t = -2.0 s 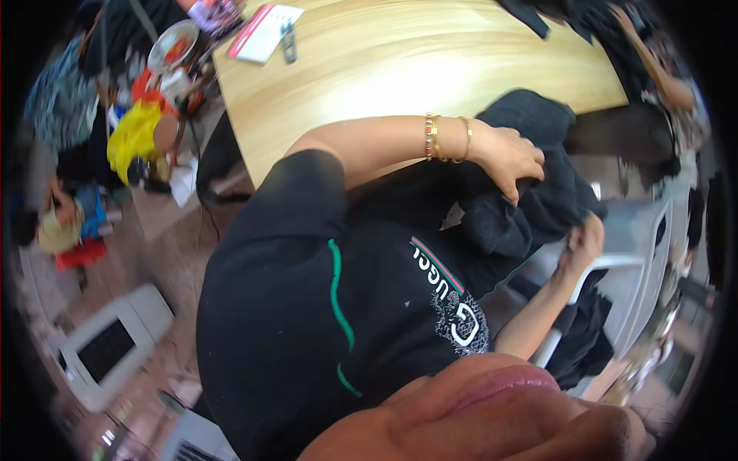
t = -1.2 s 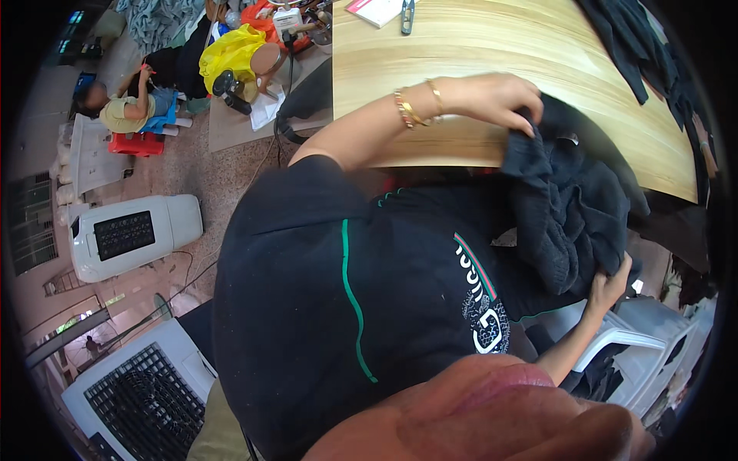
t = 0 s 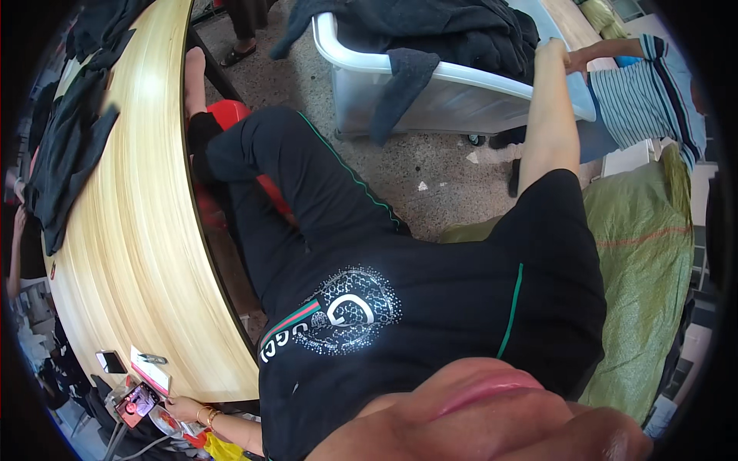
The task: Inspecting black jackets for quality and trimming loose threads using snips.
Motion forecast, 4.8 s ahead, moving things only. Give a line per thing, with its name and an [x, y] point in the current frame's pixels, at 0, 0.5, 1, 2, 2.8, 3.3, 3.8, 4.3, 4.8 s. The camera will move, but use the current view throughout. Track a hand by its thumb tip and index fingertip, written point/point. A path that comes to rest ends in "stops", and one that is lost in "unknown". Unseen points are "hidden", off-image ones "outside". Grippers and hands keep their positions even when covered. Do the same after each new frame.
pink and white notebook: [150, 371] [150, 371] [150, 371] [179, 330] [171, 305] [176, 310] [175, 307] [170, 309] [168, 324]
pen: hidden hidden [194, 206] [208, 189] [211, 187] [209, 190] stops
thread snips: [153, 358] [153, 358] [153, 358] [162, 305] [155, 306] stops
left hand: [166, 399]/[165, 401] [177, 407]/[178, 396] [202, 245]/[193, 243] [180, 291]/[172, 303] [180, 291]/[150, 310] [188, 298]/[154, 313] [188, 295]/[145, 308] [168, 329]/[140, 326] [166, 337]/[130, 357]
right hand: [557, 45]/[570, 66] [274, 71]/[262, 46] [204, 224]/[189, 226] [205, 217]/[194, 209] stops

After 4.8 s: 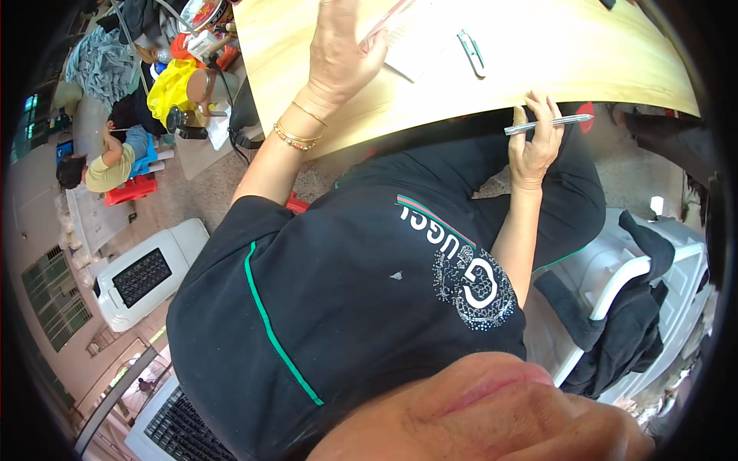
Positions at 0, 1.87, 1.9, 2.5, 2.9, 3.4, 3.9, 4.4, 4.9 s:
pen: [549, 123] [515, 23] [519, 22] [521, 40] [501, 24] [508, 32] [505, 31] [517, 33] [517, 32]
left hand: [380, 31]/outside [432, 87]/[440, 39] [433, 87]/[438, 39] [433, 85]/[442, 35] [435, 88]/[442, 40] stops
right hand: [518, 108]/[529, 99] [549, 19]/[523, 14] [549, 17]/[526, 15] [520, 18]/[503, 20] [485, 3]/[481, 6] [470, 9]/[476, 22] stops

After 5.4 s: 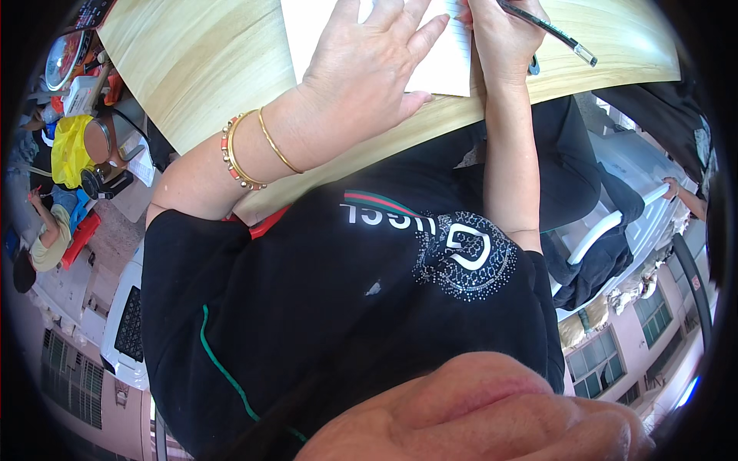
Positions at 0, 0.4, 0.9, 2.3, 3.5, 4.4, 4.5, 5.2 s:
pink and white notebook: [378, 44] [379, 44] [381, 44] outside outside stops
thread snips: [534, 66] [534, 66] [534, 66] [534, 66] [524, 53] outside outside outside
right hand: outside outside outside outside [557, 67]/[593, 78] [547, 56]/[559, 45] [550, 59]/[562, 49] [544, 56]/[552, 44]

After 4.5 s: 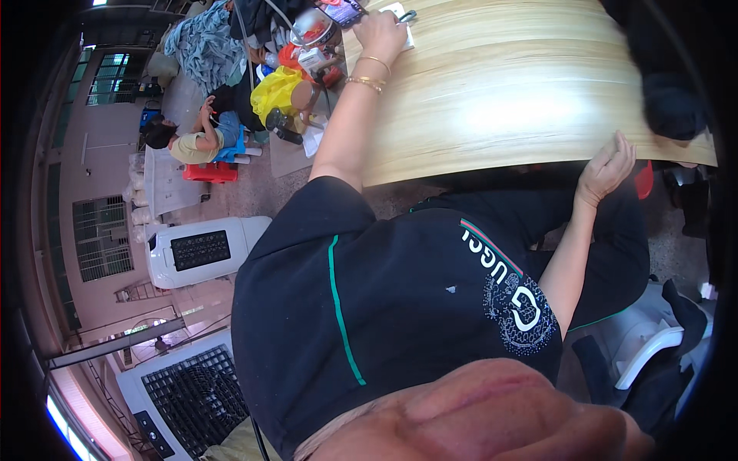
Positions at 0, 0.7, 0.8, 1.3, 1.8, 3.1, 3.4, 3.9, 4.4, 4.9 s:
dark buttoned knit jacket: [669, 75] [647, 92] [637, 88] [613, 75] [580, 100] [588, 88] [594, 38] [585, 79] [575, 82] [579, 88]
thread snips: [406, 18] [391, 28] stops
left hand: [403, 26]/[395, 24] [578, 94]/[586, 68] [554, 73]/[565, 43] [571, 113]/[580, 109] [560, 21]/outside outside unknown
right hand: [610, 143]/[616, 130] [605, 141]/[609, 128] [604, 141]/[608, 128] [613, 157]/[630, 151] [626, 170]/[649, 177] [617, 151]/[621, 146] [586, 98]/[595, 79] [622, 180]/[625, 160] [639, 173]/[651, 155] [625, 126]/[643, 113]

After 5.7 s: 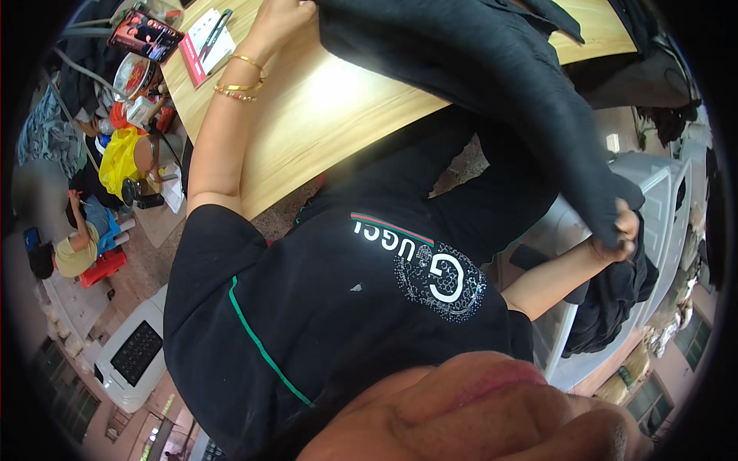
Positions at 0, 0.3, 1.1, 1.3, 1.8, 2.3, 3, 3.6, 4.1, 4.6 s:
dark buttoned knit jacket: [473, 69] [493, 91] [467, 68] [466, 59] [460, 46] [492, 115] [492, 115] [492, 115] [476, 77] [465, 68]
thread snips: [214, 36] [214, 36] [214, 36] [214, 36] [214, 36] [212, 30] [220, 32] [420, 143] [458, 100] [435, 56]
left hand: outside outside outside outside outside [216, 37]/[194, 28] [208, 43]/[203, 39] [407, 137]/[411, 127] [371, 26]/[379, 38] [380, 36]/[390, 43]
right hand: [627, 235]/[618, 212] [571, 118]/[573, 102] [551, 30]/[556, 17] [541, 24]/[545, 8] [633, 102]/[632, 88] [572, 182]/[586, 167] [475, 165]/[489, 137] [420, 148]/[420, 120] [465, 114]/[460, 91] [437, 72]/[443, 45]

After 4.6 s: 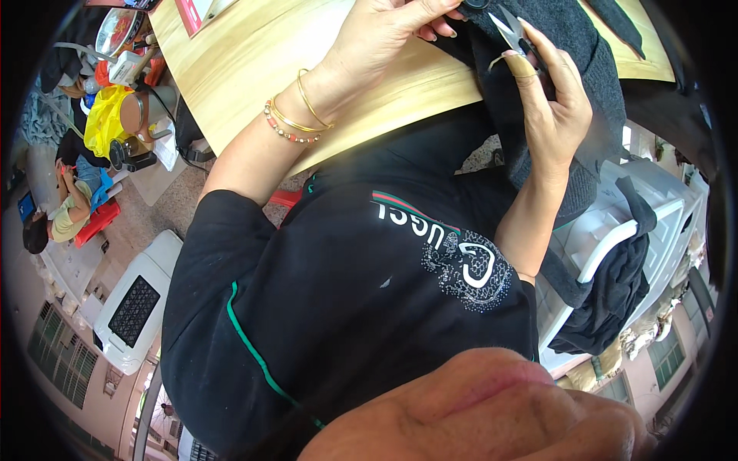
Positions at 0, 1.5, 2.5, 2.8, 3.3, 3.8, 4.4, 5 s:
dark buttoned knit jacket: [553, 69] [542, 87] [572, 86] [582, 108] [555, 125] [563, 151] [527, 110] [544, 117]
thread snips: [514, 37] [574, 74] [488, 30] [512, 40] [588, 134] [583, 141] [579, 185] [577, 174]
left hand: outside/[458, 4] outside/[478, 21] outside/[481, 22] outside/[487, 25] [520, 80]/[515, 90] [534, 79]/[536, 99] [568, 129]/[564, 143] [572, 142]/[571, 159]
right hand: [511, 55]/[525, 27] [568, 91]/[587, 70] [494, 49]/[508, 18] [511, 59]/[525, 35] [578, 150]/[593, 137] [574, 155]/[594, 140] [571, 188]/[588, 180] [568, 180]/[589, 171]

